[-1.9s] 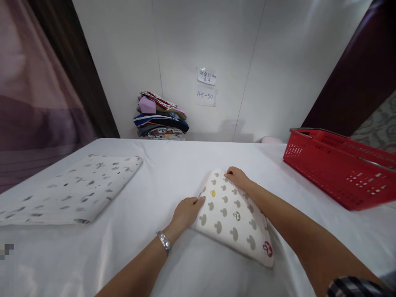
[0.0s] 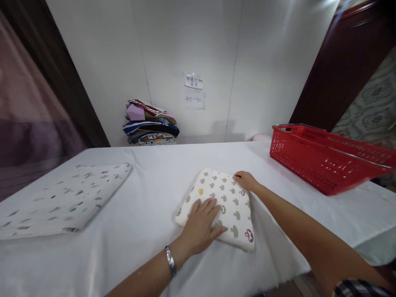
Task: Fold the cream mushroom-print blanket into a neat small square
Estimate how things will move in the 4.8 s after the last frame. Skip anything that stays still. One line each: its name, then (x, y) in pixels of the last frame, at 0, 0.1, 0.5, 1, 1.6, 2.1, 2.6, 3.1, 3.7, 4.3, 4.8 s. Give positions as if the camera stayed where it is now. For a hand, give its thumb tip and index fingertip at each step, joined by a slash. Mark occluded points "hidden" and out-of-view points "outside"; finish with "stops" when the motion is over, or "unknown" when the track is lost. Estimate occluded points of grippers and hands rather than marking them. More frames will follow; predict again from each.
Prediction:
cream mushroom-print blanket: (218, 203) (218, 203) (218, 200) (217, 200) (218, 201) (220, 202) (227, 199) (227, 199) (227, 198) (224, 199) (223, 198)
left hand: (226, 230)/(224, 207) (236, 234)/(233, 208) (252, 244)/(247, 215) (252, 244)/(247, 215) (252, 242)/(247, 216) (195, 191)/(191, 189) (210, 202)/(204, 207) (203, 201)/(200, 204) (197, 179)/(192, 183) (195, 179)/(192, 184) (194, 178)/(191, 175)
right hand: (234, 177)/(233, 179) (234, 177)/(233, 179) (234, 176)/(234, 178) (238, 174)/(237, 178) (239, 193)/(239, 184) (242, 199)/(244, 188) (236, 181)/(231, 172) (202, 198)/(200, 188) (202, 199)/(200, 188) (221, 177)/(221, 170) (224, 179)/(225, 172)

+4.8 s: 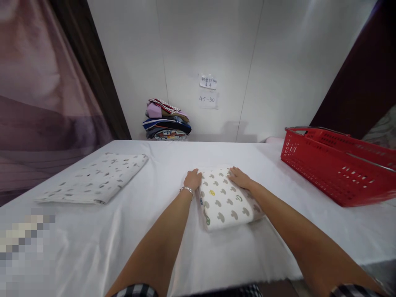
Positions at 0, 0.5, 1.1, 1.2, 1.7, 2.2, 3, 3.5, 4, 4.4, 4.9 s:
cream mushroom-print blanket: (226, 195) (226, 193) (227, 184) stops
right hand: (228, 177)/(229, 170) (247, 210)/(238, 197) (232, 193)/(226, 191) (225, 196)/(220, 196) (221, 199)/(215, 193) (242, 187)/(239, 183) (246, 184)/(251, 177) (246, 183)/(250, 176) (246, 182)/(251, 175) (248, 182)/(253, 176) (251, 180)/(253, 174)

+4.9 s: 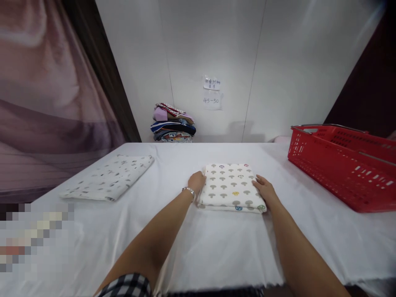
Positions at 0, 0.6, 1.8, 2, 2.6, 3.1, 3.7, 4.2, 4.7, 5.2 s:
left hand: (205, 177)/(204, 178) (200, 188)/(199, 194) (200, 199)/(201, 206) (200, 200)/(200, 206) stops
right hand: (253, 181)/(256, 175) (236, 191)/(232, 186) (208, 203)/(204, 199) (208, 203)/(204, 199) (206, 196)/(202, 199) (207, 196)/(204, 201) (202, 195)/(198, 199) (215, 176)/(212, 175) (209, 168)/(208, 168) (208, 168)/(207, 168)

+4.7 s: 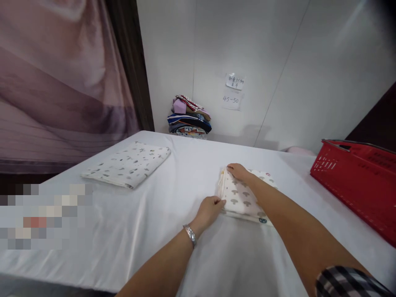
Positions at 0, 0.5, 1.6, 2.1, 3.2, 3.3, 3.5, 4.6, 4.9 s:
right hand: (228, 169)/(226, 169) (227, 169)/(225, 169) (229, 169)/(226, 168) (225, 168)/(223, 168) (228, 174)/(223, 172) (229, 175)/(223, 173) (229, 183)/(224, 185) (222, 190)/(216, 185) (222, 194)/(214, 185)

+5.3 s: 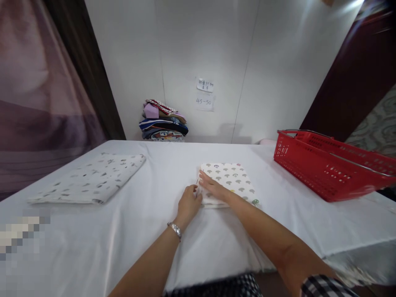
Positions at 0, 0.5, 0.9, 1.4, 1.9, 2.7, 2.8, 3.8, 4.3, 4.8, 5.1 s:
left hand: (199, 195)/(199, 190) (200, 194)/(205, 190) (205, 200)/(214, 193) (211, 201)/(214, 197) (216, 199)/(213, 200) (217, 174)/(210, 167) (217, 174)/(210, 167) (203, 171)/(203, 169) (204, 188)/(197, 181) (196, 180)/(198, 180) (197, 182)/(200, 176)
right hand: (200, 182)/(199, 171) (238, 203)/(236, 191) (252, 203)/(251, 190) (258, 200)/(252, 187) (256, 202)/(251, 188) (225, 188)/(225, 180) (225, 179)/(226, 172) (249, 193)/(250, 184) (244, 172)/(241, 167) (230, 215)/(222, 204) (226, 197)/(223, 197)

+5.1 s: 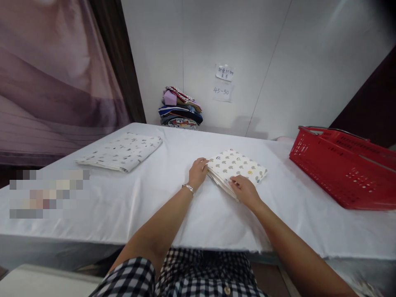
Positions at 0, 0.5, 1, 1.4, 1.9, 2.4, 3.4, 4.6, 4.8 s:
left hand: (206, 166)/(210, 162) (211, 172)/(219, 171) (212, 171)/(217, 171) (210, 172)/(215, 171) (212, 170)/(217, 170) (219, 177)/(219, 179) (223, 179)/(227, 181) (222, 179)/(225, 180) (220, 178)/(224, 177)

